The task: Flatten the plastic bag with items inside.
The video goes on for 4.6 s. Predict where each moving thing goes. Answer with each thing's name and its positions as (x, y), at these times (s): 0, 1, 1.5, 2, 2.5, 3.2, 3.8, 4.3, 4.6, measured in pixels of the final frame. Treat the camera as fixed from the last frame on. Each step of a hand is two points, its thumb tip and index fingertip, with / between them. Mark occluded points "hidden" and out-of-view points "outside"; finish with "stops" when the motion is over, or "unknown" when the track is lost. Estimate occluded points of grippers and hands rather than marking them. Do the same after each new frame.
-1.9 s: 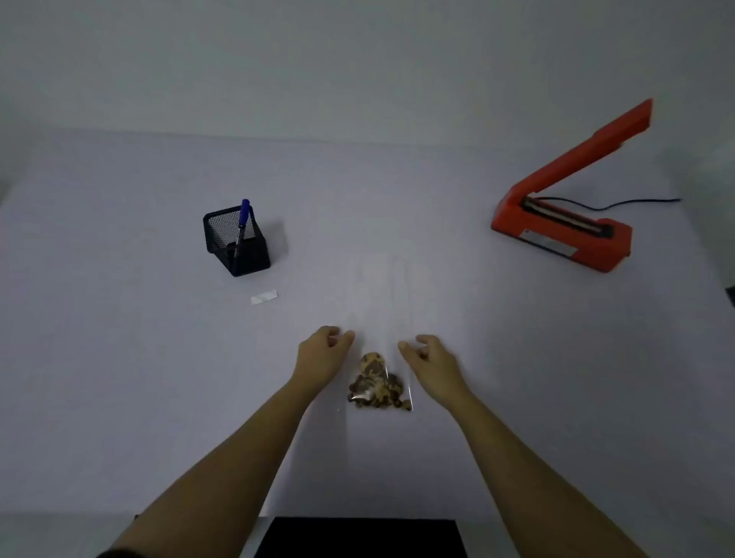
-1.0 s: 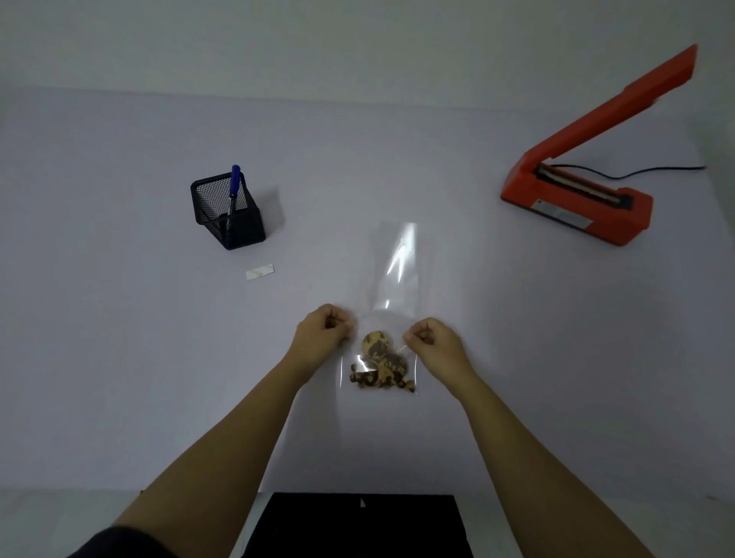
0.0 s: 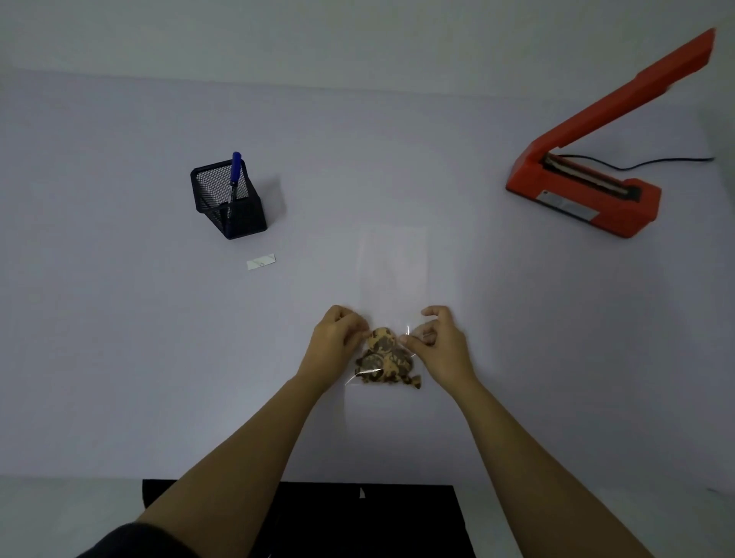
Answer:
left hand: (363, 330)/(363, 322) (356, 338)/(359, 325) (356, 335)/(356, 327) (361, 323)/(362, 327) (355, 323)/(355, 333) (372, 316)/(369, 316) (368, 324)/(368, 314) (376, 321)/(374, 268) (376, 322)/(376, 290)
right hand: (401, 336)/(421, 313) (411, 340)/(408, 327) (415, 337)/(410, 325) (403, 324)/(412, 326) (407, 320)/(401, 317) (391, 319)/(405, 320) (403, 321)/(395, 307) (394, 321)/(409, 270) (395, 319)/(393, 286)

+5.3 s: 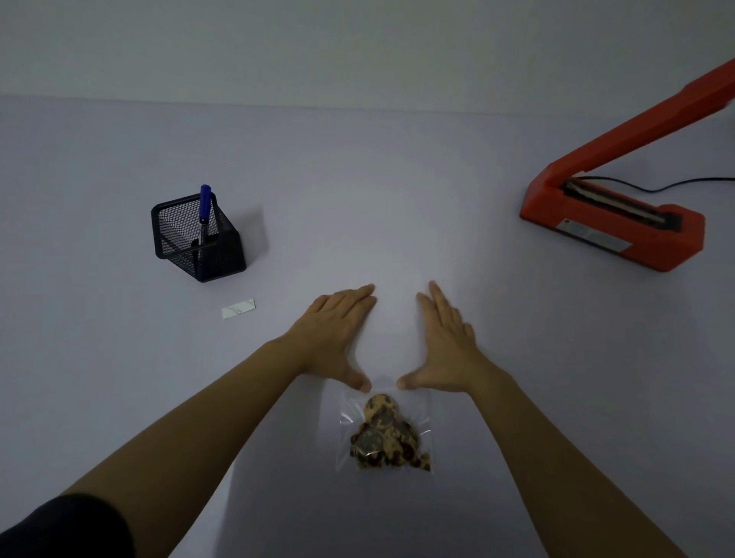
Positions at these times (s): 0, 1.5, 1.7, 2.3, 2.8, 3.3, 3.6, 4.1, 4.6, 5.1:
left hand: (372, 383)/(375, 291) (371, 382)/(377, 295) (371, 379)/(379, 286) (370, 378)/(374, 317) (359, 374)/(335, 363) (354, 378)/(345, 384) (356, 384)/(348, 398) (357, 389)/(352, 396) (376, 386)/(354, 386) (369, 377)/(345, 363)
right hand: (395, 383)/(420, 288) (396, 382)/(401, 294) (396, 380)/(400, 285) (396, 377)/(407, 310) (409, 375)/(433, 349) (403, 381)/(420, 351) (396, 387)/(427, 346) (395, 394)/(424, 349) (396, 392)/(406, 361) (399, 390)/(401, 373)

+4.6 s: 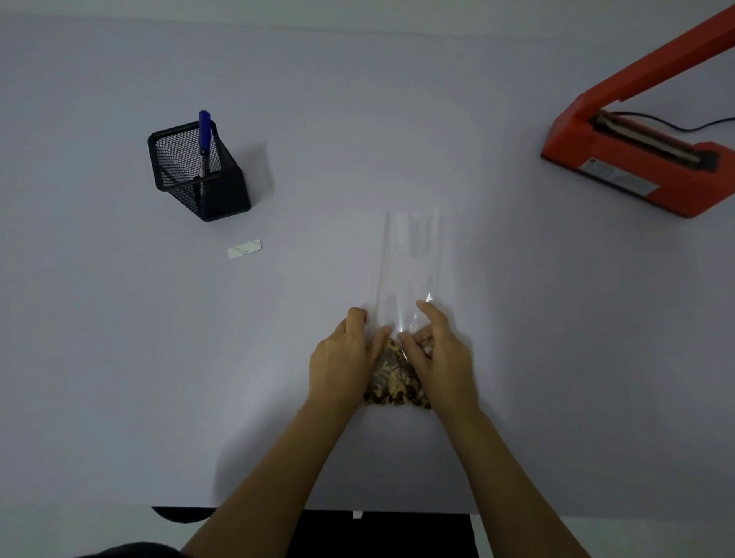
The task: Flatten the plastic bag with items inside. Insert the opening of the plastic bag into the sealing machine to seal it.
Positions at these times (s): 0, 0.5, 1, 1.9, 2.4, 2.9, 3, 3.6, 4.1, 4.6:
clear plastic bag of cookies: (397, 334) (396, 336) (395, 333) (392, 337) (390, 338) (390, 339) (390, 339) (391, 359) stops
orange heat sealer: (640, 159) (640, 159) (640, 159) (640, 159) (640, 159) (640, 159) (640, 159) (640, 159) (646, 159) (635, 233)
left hand: (384, 326)/(362, 326) (377, 318)/(353, 304) (368, 332)/(357, 312) (358, 336)/(367, 327) (368, 330)/(376, 300) (373, 332)/(381, 241) (374, 332)/(382, 240) (546, 183)/(520, 138) (574, 176)/(571, 134) (545, 248)/(555, 188)
right hand: (404, 332)/(415, 302) (407, 331)/(409, 314) (408, 331)/(416, 316) (413, 330)/(411, 326) (407, 328)/(401, 286) (405, 331)/(415, 243) (406, 332)/(418, 240) (627, 208)/(705, 195) (658, 217)/(720, 190) (650, 302)/(729, 275)

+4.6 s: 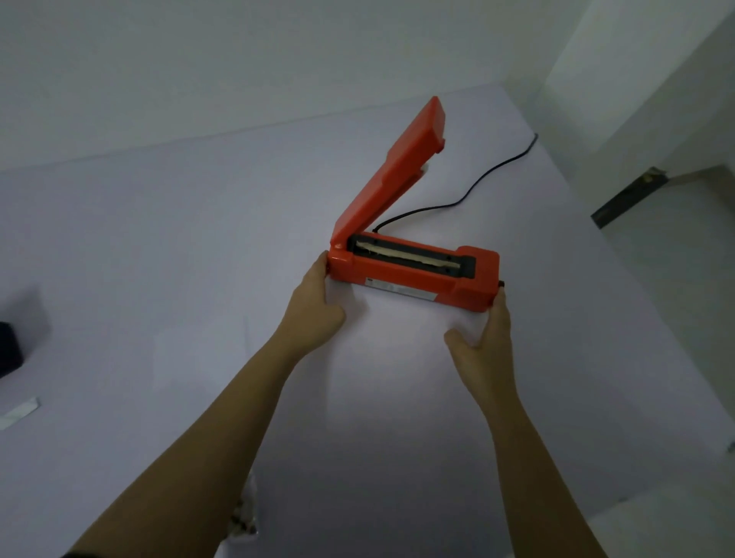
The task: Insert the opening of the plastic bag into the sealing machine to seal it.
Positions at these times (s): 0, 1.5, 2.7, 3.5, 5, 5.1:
clear plastic bag of cookies: (239, 489) (276, 420) (392, 368) (397, 366) (391, 364) (391, 364)
left hand: (339, 308)/(332, 249) (232, 388)/(239, 392) (359, 324)/(375, 338) (369, 303)/(381, 327) (369, 301)/(376, 332) (369, 302)/(376, 331)
right hand: (448, 328)/(499, 283) (314, 376)/(311, 380) (443, 337)/(437, 336) (441, 331)/(439, 334) (492, 213)/(461, 193) (491, 225)/(471, 200)

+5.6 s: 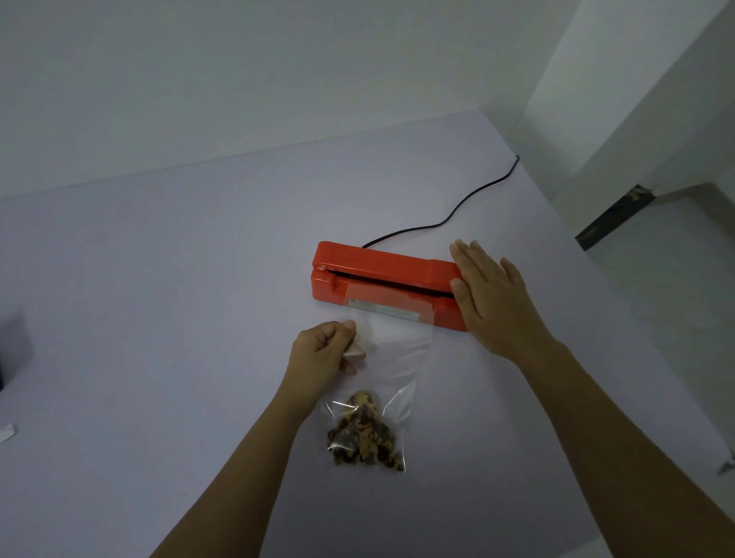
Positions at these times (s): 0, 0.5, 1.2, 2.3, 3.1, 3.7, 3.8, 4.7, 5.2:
clear plastic bag of cookies: (374, 385) (375, 385) (374, 385) (375, 384) (376, 384) (380, 376) (385, 370) (400, 354) (416, 348)
left hand: (351, 322)/(358, 349) (351, 322)/(358, 354) (350, 322)/(360, 351) (350, 323)/(358, 351) (351, 322)/(359, 350) (355, 303)/(358, 310) (354, 303)/(359, 308) (374, 279)/(381, 271) (392, 278)/(392, 267)
right hand: (458, 279)/(455, 245) (456, 281)/(458, 249) (454, 282)/(457, 247) (455, 285)/(457, 240) (328, 150)/(361, 67) (444, 321)/(470, 258) stops

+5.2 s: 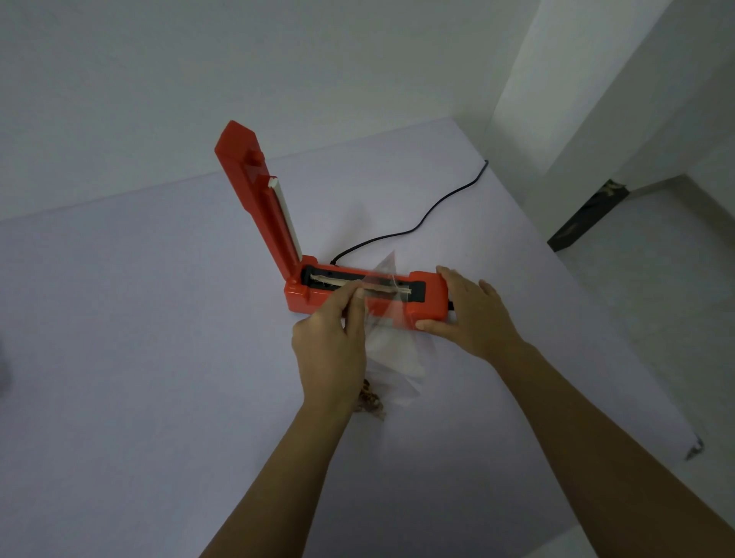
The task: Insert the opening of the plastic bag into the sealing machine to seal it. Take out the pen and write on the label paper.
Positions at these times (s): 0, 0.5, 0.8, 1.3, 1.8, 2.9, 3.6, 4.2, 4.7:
clear plastic bag of cookies: (384, 354) (358, 339) (286, 372) (238, 432) (220, 471) stops
orange heat sealer: (367, 293) (371, 295) (382, 280) stops
blue marker pen: hidden hidden outside outside outside outside outside outside (14, 404)
left hand: (355, 288)/(357, 277) (308, 290)/(317, 278) (220, 337)/(232, 323) (167, 365)/(173, 373) outside outside outside outside outside
right hand: (415, 322)/(440, 264) (427, 316)/(461, 268) (319, 469)/(323, 411) (270, 481)/(270, 484) (78, 403)/(108, 403) outside outside outside outside

